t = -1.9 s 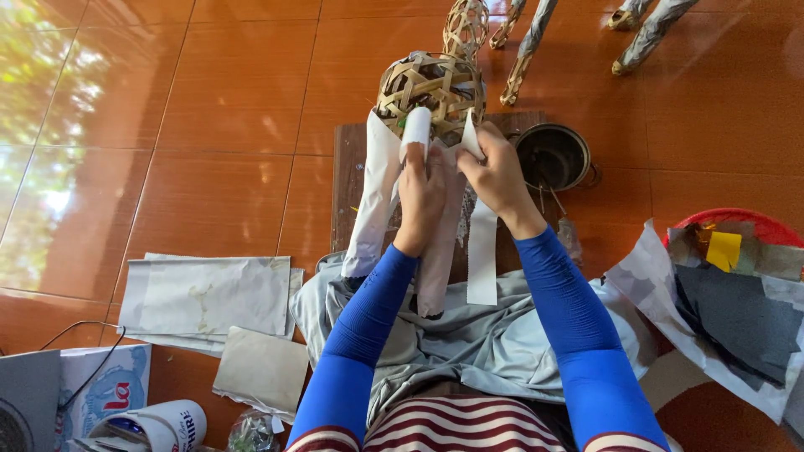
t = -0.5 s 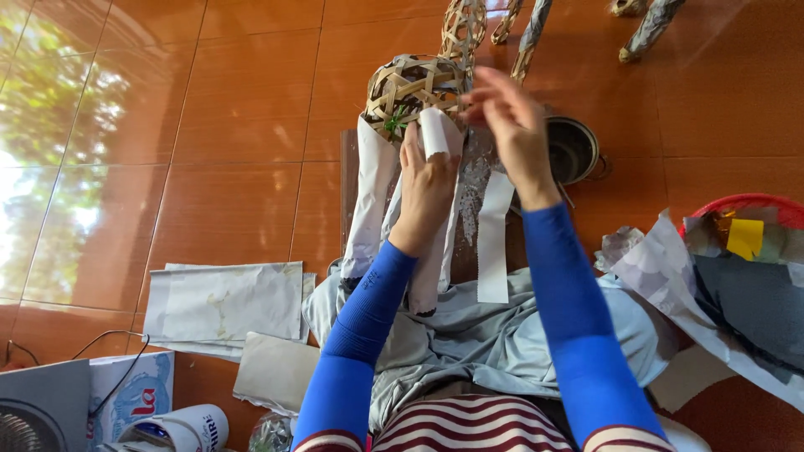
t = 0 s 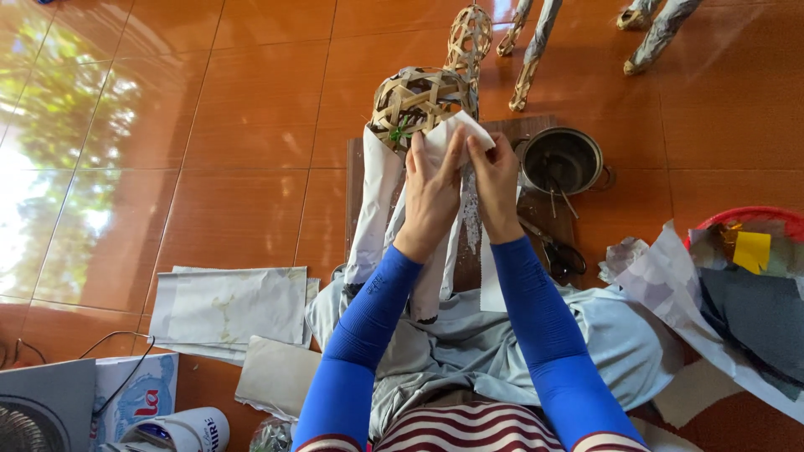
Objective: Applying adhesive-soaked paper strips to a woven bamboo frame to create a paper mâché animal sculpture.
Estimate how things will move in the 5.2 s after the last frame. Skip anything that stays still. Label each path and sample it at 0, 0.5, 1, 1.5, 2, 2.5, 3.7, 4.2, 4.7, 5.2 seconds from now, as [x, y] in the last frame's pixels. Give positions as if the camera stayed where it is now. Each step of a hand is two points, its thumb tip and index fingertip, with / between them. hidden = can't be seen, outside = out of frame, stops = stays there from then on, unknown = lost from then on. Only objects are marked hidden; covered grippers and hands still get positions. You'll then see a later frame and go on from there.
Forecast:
woven bamboo animal frame with white paper legs: [408, 157] [412, 157] [413, 154] [414, 155] [401, 161] [400, 165] [345, 148] [332, 156] [376, 167] [375, 172]
white paper strip: [452, 133] [449, 149] [447, 151] [447, 154] [434, 157] [437, 156] hidden hidden hidden hidden
white paper strip: [490, 279] [490, 279] [490, 279] [490, 279] [490, 279] [490, 279] [490, 279] [490, 279] [490, 279] [486, 192]
left hand: [456, 168]/[458, 128] [455, 201]/[404, 166] [455, 203]/[414, 170] [452, 200]/[414, 167] [452, 204]/[411, 175] [447, 200]/[400, 172] [360, 247]/[367, 228] [359, 238]/[347, 207] [458, 316]/[458, 300] [482, 318]/[464, 299]
right hand: [474, 139]/[471, 142] [482, 133]/[473, 146] [479, 130]/[470, 138] [483, 130]/[492, 126] [453, 129]/[460, 140] [472, 124]/[459, 125] [420, 279]/[441, 218] [415, 291]/[441, 229] [481, 266]/[470, 247] [555, 226]/[557, 203]

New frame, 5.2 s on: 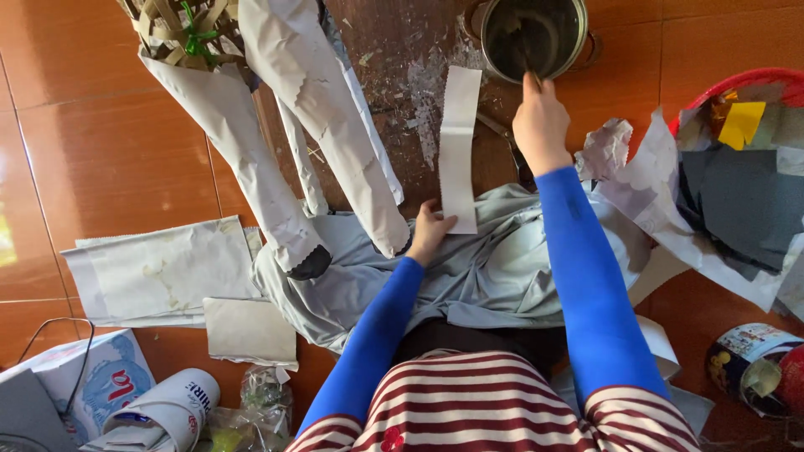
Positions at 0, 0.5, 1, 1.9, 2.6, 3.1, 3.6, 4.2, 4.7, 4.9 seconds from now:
woven bamboo animal frame with white paper legs: [270, 100] [270, 100] [270, 100] [270, 100] [270, 100] [270, 100] [290, 98] [281, 82] [284, 76] [284, 76]
white paper strip: [457, 148] [439, 154] [438, 155] [436, 145] [447, 151] [459, 161] [463, 153] [379, 220] [292, 45] [272, 47]
wooden glue brush: [528, 65] [470, 148] [458, 170] [469, 254] [456, 94] [528, 73] [566, 91] stops
left hand: [454, 216]/[432, 197] [437, 227]/[434, 210] [444, 227]/[445, 217] [435, 188]/[452, 182] [435, 207]/[452, 205] [456, 219]/[456, 215] [466, 198]/[469, 185] [337, 185]/[351, 170] [246, 87]/[254, 73] [205, 99]/[205, 88]
right hand: [530, 103]/[532, 72] [502, 178]/[498, 157] [489, 212]/[478, 183] [503, 292]/[499, 278] [472, 133]/[468, 116] [522, 113]/[523, 99] [517, 203]/[488, 196] [379, 259]/[372, 255] [260, 45]/[271, 64] [266, 29]/[268, 43]

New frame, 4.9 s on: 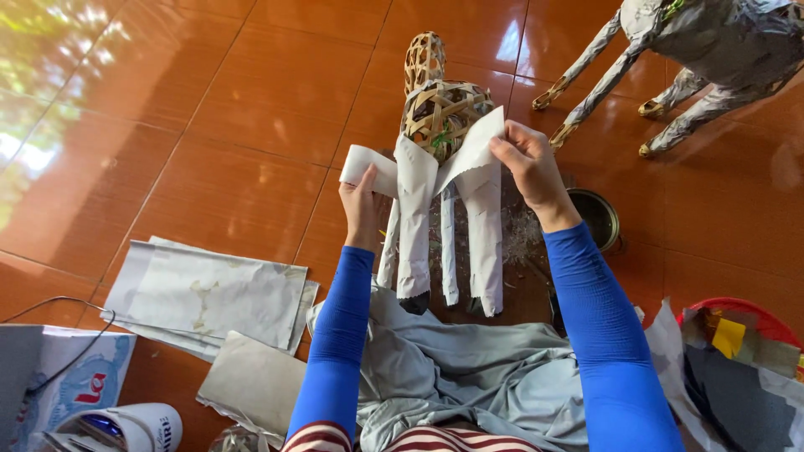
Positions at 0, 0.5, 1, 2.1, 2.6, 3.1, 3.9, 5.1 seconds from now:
woven bamboo animal frame with white paper legs: [443, 176] [443, 176] [443, 176] [450, 175] [450, 182] [447, 182] [457, 177] [377, 177]
white paper strip: [462, 153] [462, 142] [453, 134] [416, 150] [417, 157] [415, 166] [415, 163] hidden
left hand: [371, 165]/[371, 160] [415, 152]/[410, 155] [438, 144]/[443, 130] [396, 126]/[405, 128] [396, 119]/[394, 121] [398, 131]/[406, 121] [390, 172]/[394, 160] [356, 288]/[351, 238]
right hand: [493, 141]/[483, 148] [488, 132]/[484, 142] [465, 120]/[473, 137] [420, 145]/[429, 102] [417, 149]/[426, 98] [417, 155]/[422, 101] [417, 135]/[437, 88] [424, 303]/[432, 238]

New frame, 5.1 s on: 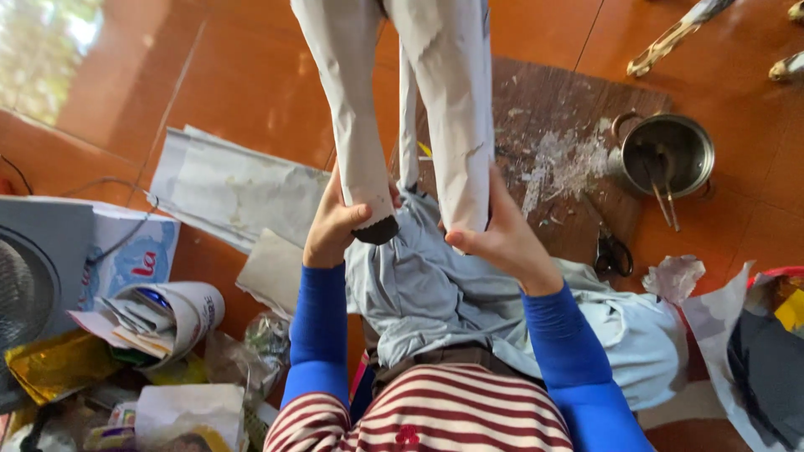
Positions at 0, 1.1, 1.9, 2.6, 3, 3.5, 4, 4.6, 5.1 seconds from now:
woven bamboo animal frame with white paper legs: [402, 69] [371, 90] [328, 79] [330, 91] stops
white paper strip with zigzag edge: hidden hidden outside outside outside [629, 439] [731, 434] [549, 269] [524, 291]
left hand: [370, 209]/[371, 147] [382, 212]/[396, 200] [430, 237]/[434, 238] [482, 312]/[489, 312] [478, 309]/[485, 311] [525, 421]/[545, 412] [545, 411]/[548, 404] [491, 240]/[497, 227] [480, 268]/[487, 246]
right hand: [446, 234]/[468, 156] [416, 239]/[433, 178] [437, 238]/[464, 190] [582, 419]/[601, 404] [596, 408]/[602, 404] [617, 425]/[620, 423] outside [489, 347]/[488, 313] [523, 268]/[514, 262]

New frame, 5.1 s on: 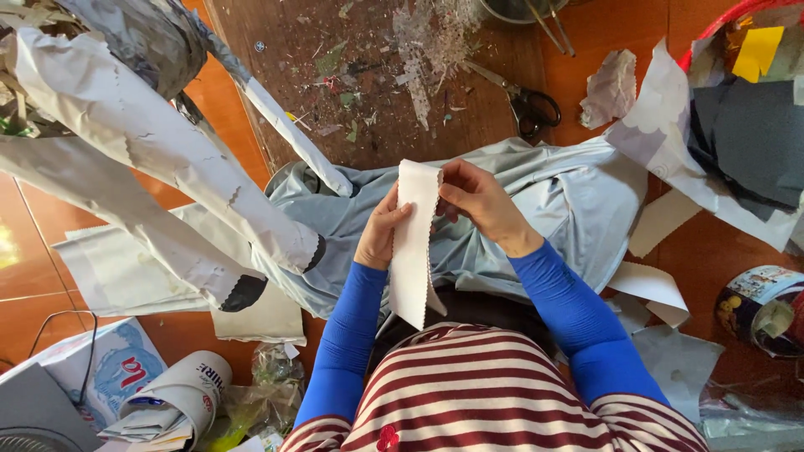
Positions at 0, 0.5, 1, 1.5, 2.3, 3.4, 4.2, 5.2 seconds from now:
white paper strip with zigzag edge: [413, 239] [416, 202] [422, 196] [423, 198] [420, 207] [391, 183] [392, 152] [419, 198]
black-handled pinking shears: [520, 98] [520, 98] [520, 98] [520, 98] [520, 98] [514, 86] [500, 181] [500, 212]
left hand: [410, 206]/[416, 173] [408, 198]/[408, 168] [411, 194]/[405, 163] [413, 195]/[414, 166] [412, 201]/[418, 177] [403, 163]/[400, 134] [411, 140]/[385, 98] [427, 178]/[423, 133]
right hand: [441, 187]/[435, 182] [440, 184]/[441, 178] [436, 188]/[439, 180] [435, 192]/[452, 165] [436, 200]/[441, 188] [528, 98]/[513, 56] [516, 239]/[475, 177] [533, 244]/[481, 217]

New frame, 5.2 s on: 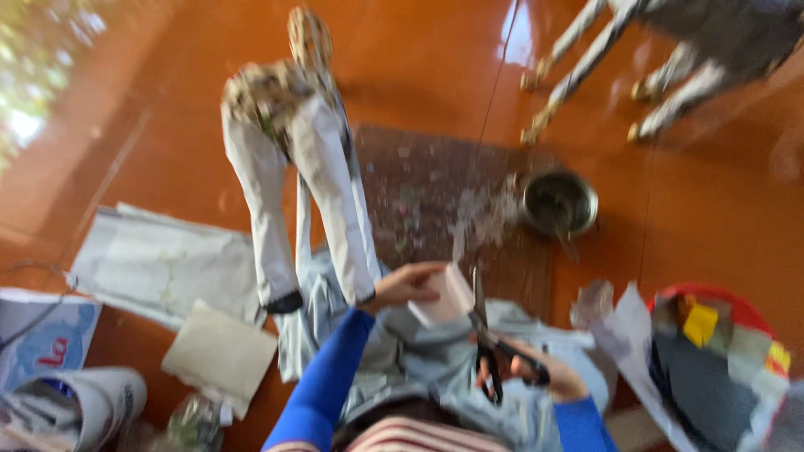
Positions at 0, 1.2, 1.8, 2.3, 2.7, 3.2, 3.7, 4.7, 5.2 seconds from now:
white paper strip with zigzag edge: [443, 295] [458, 290] [462, 287] [460, 296] [450, 287] [451, 293] [433, 316] [420, 308] [477, 275]
black-handled pinking shears: [489, 342] [520, 306] [483, 314] [438, 353] [489, 332] [497, 334] [500, 348] [531, 279] [541, 289]
left hand: [435, 297]/[446, 265] [450, 296]/[453, 264] [440, 273]/[471, 310] [460, 286]/[479, 280] [438, 263]/[468, 276] [441, 270]/[467, 284] [448, 302]/[448, 318] [430, 291]/[440, 286] [461, 293]/[459, 290]
right hand: [518, 364]/[474, 338] [501, 327]/[508, 293] [470, 315]/[478, 286] [442, 369]/[434, 333] [487, 376]/[474, 322] [500, 366]/[479, 326] [541, 371]/[474, 344] [523, 288]/[535, 255] [490, 242]/[476, 242]

